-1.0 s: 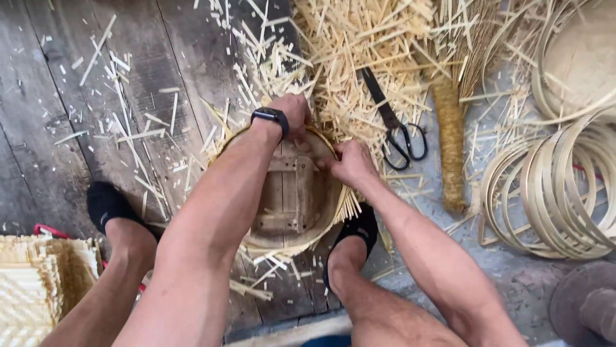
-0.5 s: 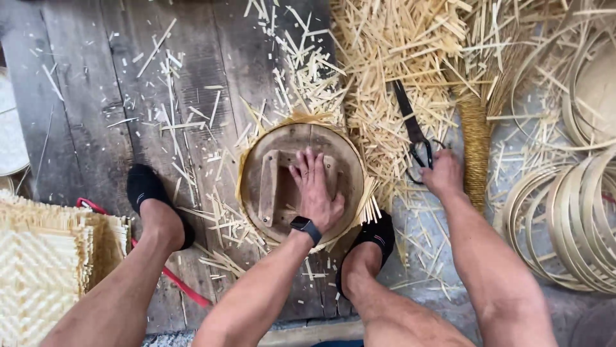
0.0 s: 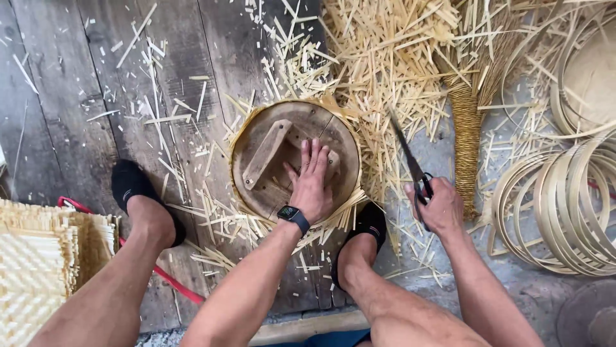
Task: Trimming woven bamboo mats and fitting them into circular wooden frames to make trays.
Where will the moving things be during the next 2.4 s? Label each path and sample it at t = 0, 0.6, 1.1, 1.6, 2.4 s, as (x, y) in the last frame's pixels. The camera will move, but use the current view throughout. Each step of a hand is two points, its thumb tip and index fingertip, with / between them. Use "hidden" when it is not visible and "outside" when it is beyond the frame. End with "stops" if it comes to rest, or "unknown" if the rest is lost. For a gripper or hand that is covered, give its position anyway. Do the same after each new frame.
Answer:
black metal scissors: (413, 168) (380, 138) (360, 132) (375, 149) (395, 129)
round wooden mold with bamboo tray: (295, 162) (302, 162) (306, 168) (306, 170) (298, 175)
left hand: (323, 189)/(324, 146) (333, 190)/(327, 145) (327, 198)/(335, 154) (322, 206)/(341, 167) (344, 188)/(303, 157)
right hand: (406, 189)/(428, 196) (391, 162)/(412, 148) (379, 151)/(397, 133) (382, 167)/(404, 157) (409, 149)/(431, 143)

